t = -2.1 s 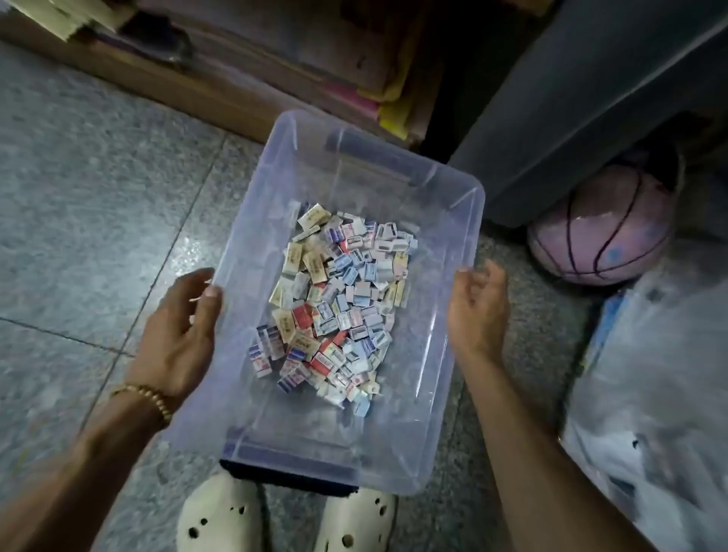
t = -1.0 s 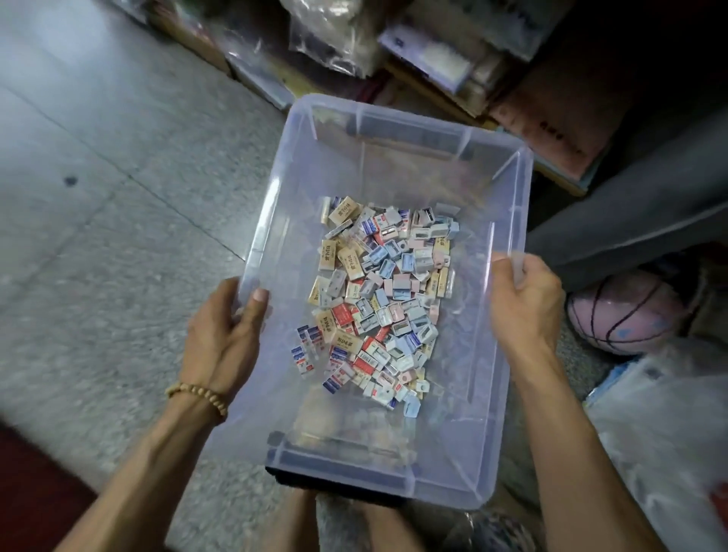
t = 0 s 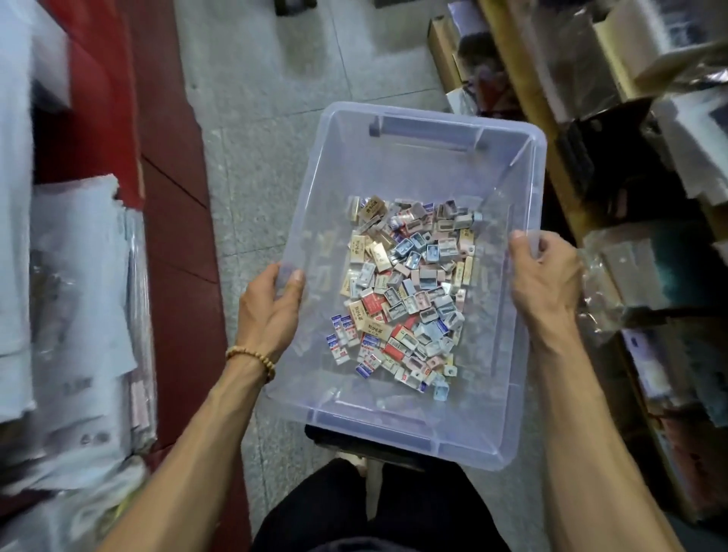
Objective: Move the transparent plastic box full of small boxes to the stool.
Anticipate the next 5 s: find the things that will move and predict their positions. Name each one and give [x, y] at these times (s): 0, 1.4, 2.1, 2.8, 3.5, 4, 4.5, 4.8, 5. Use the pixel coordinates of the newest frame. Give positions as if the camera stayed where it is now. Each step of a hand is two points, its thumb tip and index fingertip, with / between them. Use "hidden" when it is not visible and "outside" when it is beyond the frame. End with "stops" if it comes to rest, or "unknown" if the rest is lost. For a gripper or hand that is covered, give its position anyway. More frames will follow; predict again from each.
transparent plastic storage box: [407, 287] outside outside outside outside outside outside outside outside
left hand: [300, 270]/[301, 278] outside outside outside outside outside outside outside outside
right hand: [518, 231]/[512, 254] outside outside outside outside outside outside outside outside

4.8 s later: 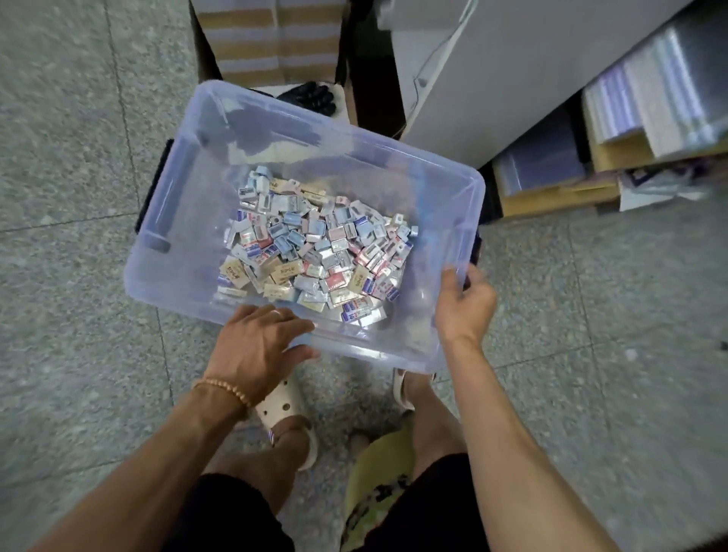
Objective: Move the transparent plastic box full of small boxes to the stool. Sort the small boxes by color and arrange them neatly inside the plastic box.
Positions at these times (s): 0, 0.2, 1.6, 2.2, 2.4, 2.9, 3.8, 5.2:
transparent plastic storage box: [309, 230] [321, 219] [368, 236] stops
left hand: [315, 350]/[304, 333] [369, 331]/[354, 314] [390, 288]/[379, 293] [312, 203]/[285, 186] [323, 225]/[304, 207] [318, 220]/[288, 192] [323, 257]/[316, 236] [322, 265]/[310, 239]
right hand: [449, 267]/[444, 277] [465, 200]/[461, 219] [457, 182]/[461, 160] [334, 203]/[327, 181] [345, 219]/[335, 189] [335, 221]/[325, 177] [382, 250]/[380, 249] [381, 256]/[385, 242]

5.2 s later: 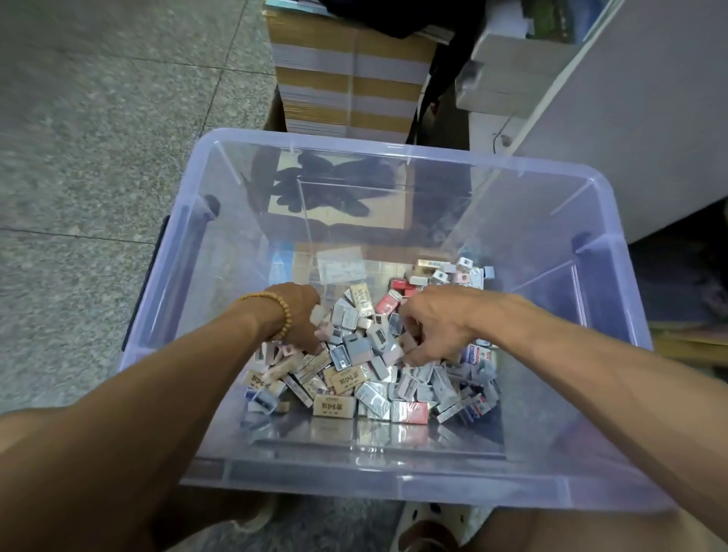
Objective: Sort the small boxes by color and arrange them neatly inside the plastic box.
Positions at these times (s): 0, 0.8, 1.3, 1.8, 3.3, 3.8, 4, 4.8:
small tan box: hidden hidden hidden hidden [300, 330] [314, 311] [352, 281] [334, 270]
small pale blue box: hidden hidden hidden hidden [349, 301] [357, 300] [368, 274] [350, 263]
left hand: [323, 348]/[319, 311] [311, 386]/[328, 335] [326, 342]/[316, 296] [295, 332]/[312, 325] [308, 301]/[313, 268] [319, 314]/[318, 298] [345, 275]/[347, 267] [331, 283]/[330, 260]
right hand: [405, 357]/[415, 339] [375, 343]/[374, 333] [365, 330]/[358, 293] [387, 320]/[363, 305] [356, 324]/[344, 311] [359, 311]/[353, 294] [375, 278]/[366, 265] [345, 286]/[350, 263]

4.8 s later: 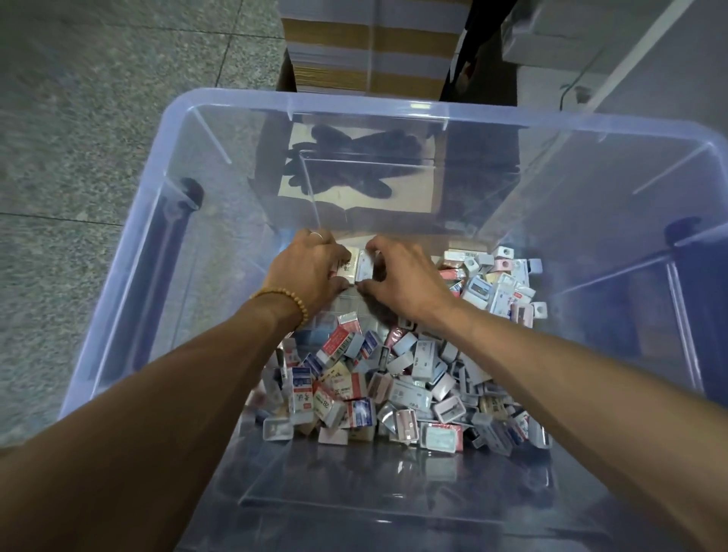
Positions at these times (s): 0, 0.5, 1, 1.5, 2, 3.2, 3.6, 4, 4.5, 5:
small tan box: [348, 265] [325, 279] stops
small pale blue box: [365, 265] [332, 282] stops
small red box: hidden [392, 334] [380, 333] [384, 322] [381, 263] [358, 266] stops
small red box: [350, 323] [354, 326] [355, 322] [349, 275] [332, 260] [333, 279] [345, 274] [377, 268] stops
small red box: hidden hidden hidden hidden hidden [376, 274] [365, 268] [394, 264] [392, 272] [392, 272]
left hand: [346, 278]/[345, 251] [348, 342]/[366, 304] [345, 343]/[352, 308] [349, 292]/[345, 263] [336, 270]/[324, 247] [329, 284]/[334, 262] [345, 278]/[338, 260] [327, 284]/[327, 254] [305, 274]/[324, 251] [326, 275]/[330, 248]
right hand: [361, 282]/[369, 254] [406, 335]/[382, 320] [389, 347]/[378, 334] [382, 336]/[381, 320] [391, 265]/[399, 276] [380, 264]/[394, 280] [379, 267]/[372, 279] [401, 264]/[408, 284] [395, 285]/[408, 277] [421, 283]/[416, 274]

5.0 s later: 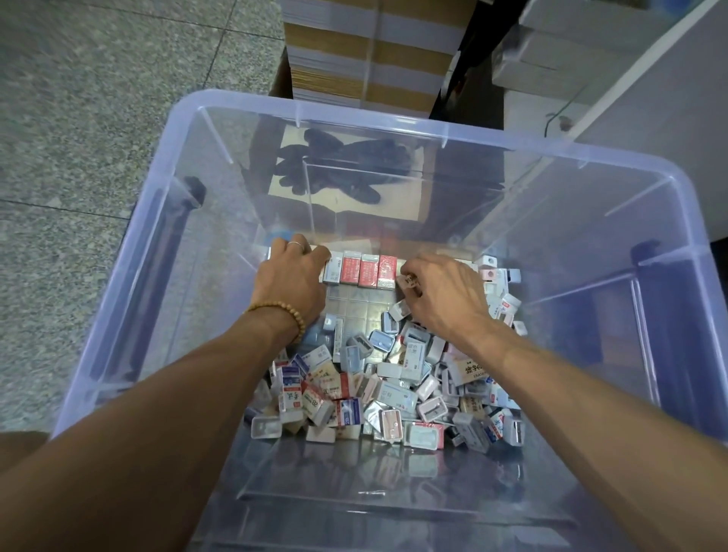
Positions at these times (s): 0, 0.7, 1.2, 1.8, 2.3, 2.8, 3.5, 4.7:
left hand: [317, 276]/[321, 250] [327, 277]/[322, 255] [346, 275]/[327, 248] [366, 283]/[338, 257] [376, 375]/[388, 331] [379, 367]/[382, 358] [355, 367]/[372, 356] [299, 372]/[289, 358]
right hand: [409, 288]/[405, 279] [404, 300]/[400, 285] [384, 280]/[398, 273] [392, 296]/[397, 277] [425, 414]/[411, 347] [423, 361]/[412, 358] [398, 351]/[379, 348] [305, 271]/[304, 276]

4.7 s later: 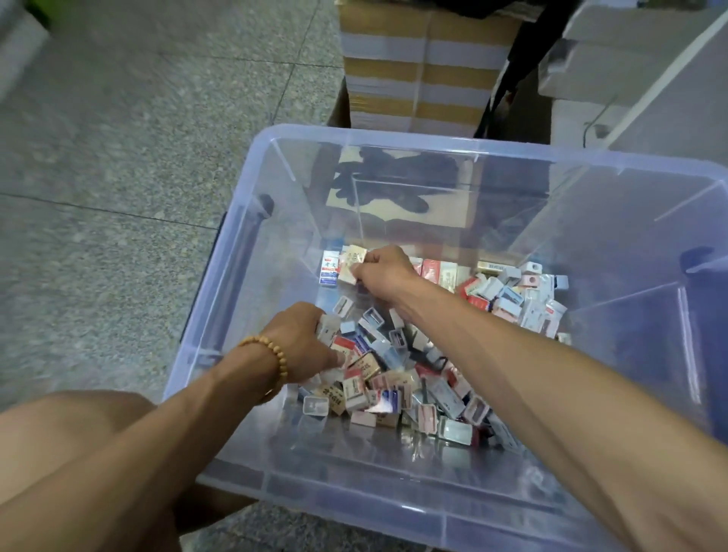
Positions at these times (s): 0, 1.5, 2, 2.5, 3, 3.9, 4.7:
small tan box: [353, 264] [329, 256] stops
small white box with red ends: [342, 351] [345, 323] [355, 315] [376, 299] [397, 291] [408, 301] [349, 260]
left hand: [346, 355]/[338, 343] [351, 324]/[343, 320] [354, 320]/[350, 315] [356, 304]/[367, 300] [369, 341]/[378, 330] [362, 373]/[374, 348] [354, 340]/[343, 321]
right hand: [355, 271]/[353, 275] [330, 275]/[336, 255] [368, 322]/[356, 286] [361, 319]/[362, 279] [382, 313]/[388, 286] [397, 321]/[398, 289] [354, 280]/[351, 250]

